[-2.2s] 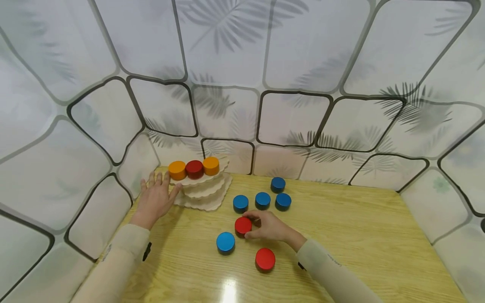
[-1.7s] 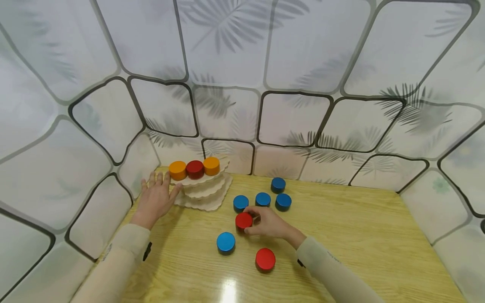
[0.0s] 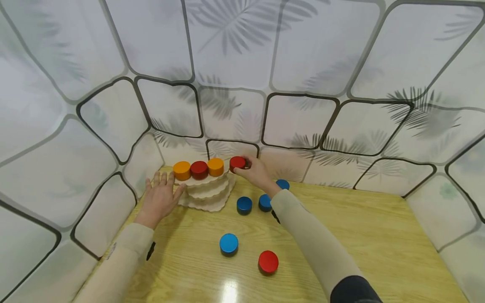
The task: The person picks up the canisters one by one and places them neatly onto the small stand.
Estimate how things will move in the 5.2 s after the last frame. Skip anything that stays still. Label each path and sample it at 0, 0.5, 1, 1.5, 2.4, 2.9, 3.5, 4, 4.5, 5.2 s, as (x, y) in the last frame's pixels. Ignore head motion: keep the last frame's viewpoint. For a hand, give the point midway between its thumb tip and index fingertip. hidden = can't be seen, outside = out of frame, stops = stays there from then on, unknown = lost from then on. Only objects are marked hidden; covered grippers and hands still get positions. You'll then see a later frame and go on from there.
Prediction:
red round canister: (238, 164) (234, 159) (228, 156) stops
blue round canister: (244, 205) (244, 205) (244, 205) (244, 205) (244, 205) (244, 205) (243, 206) (242, 208) (241, 206) (227, 194)
right hand: (235, 165) (232, 159) (226, 156) (226, 156) (246, 169) (243, 187) (241, 201) (242, 206) (241, 206) (227, 194)

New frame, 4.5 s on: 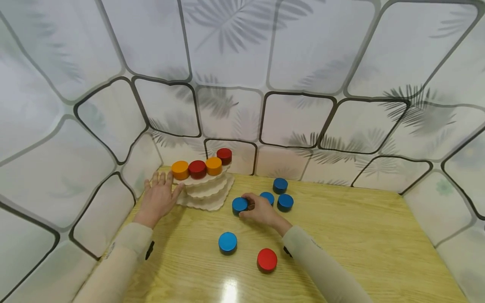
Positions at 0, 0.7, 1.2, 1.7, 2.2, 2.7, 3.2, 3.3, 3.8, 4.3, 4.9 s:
blue round canister: (239, 205) (225, 193) (214, 192) (210, 191) (205, 190) (199, 189) stops
right hand: (240, 205) (225, 193) (214, 193) (209, 191) (208, 190) (205, 189) (203, 193) (202, 192) (201, 192) (210, 194) (231, 200)

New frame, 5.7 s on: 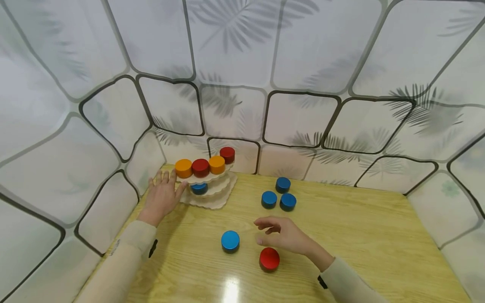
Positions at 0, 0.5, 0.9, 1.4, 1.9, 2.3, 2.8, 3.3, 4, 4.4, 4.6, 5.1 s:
red round canister: (269, 259) (269, 259) (270, 259) (270, 258) (267, 255) (254, 228) (237, 203) (226, 190) (221, 186) (219, 185) stops
right hand: (256, 230) (265, 247) (267, 252) (269, 255) (265, 252) (252, 227) (236, 201) (226, 188) (219, 185) stops

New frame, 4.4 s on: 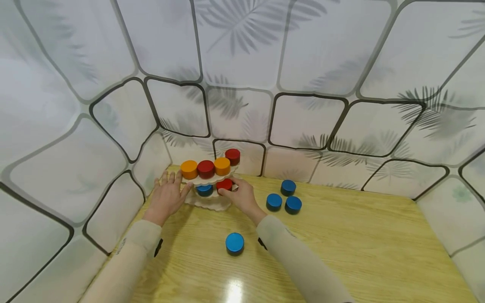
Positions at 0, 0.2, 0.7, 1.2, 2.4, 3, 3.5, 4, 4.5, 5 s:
right hand: (223, 183) (223, 183) (224, 184) (222, 183) (230, 193) (237, 218) (239, 233) (239, 237) (237, 239) (234, 240)

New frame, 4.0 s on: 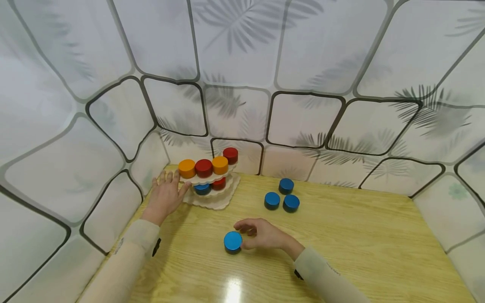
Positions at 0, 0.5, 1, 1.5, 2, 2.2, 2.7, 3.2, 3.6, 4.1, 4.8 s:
blue round canister: (233, 242) (232, 243) (232, 242) (233, 235) (235, 218) (236, 210) (237, 194) (237, 184) (236, 180) (234, 178) (230, 176)
right hand: (237, 235) (235, 238) (233, 239) (233, 234) (235, 217) (236, 210) (237, 192) (238, 183) (236, 179) (234, 176) (231, 175)

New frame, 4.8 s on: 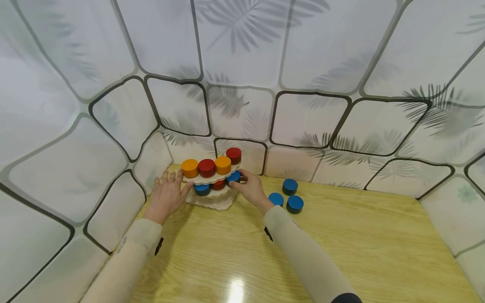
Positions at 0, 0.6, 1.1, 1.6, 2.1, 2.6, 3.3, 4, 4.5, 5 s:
blue round canister: (277, 199) (277, 199) (277, 199) (277, 199) (277, 199) (277, 199) (273, 203) (268, 204) (261, 204) (250, 205)
right hand: (234, 175) (233, 173) (233, 173) (240, 175) (256, 181) (268, 192) (269, 196) (266, 201) (260, 202) (248, 202)

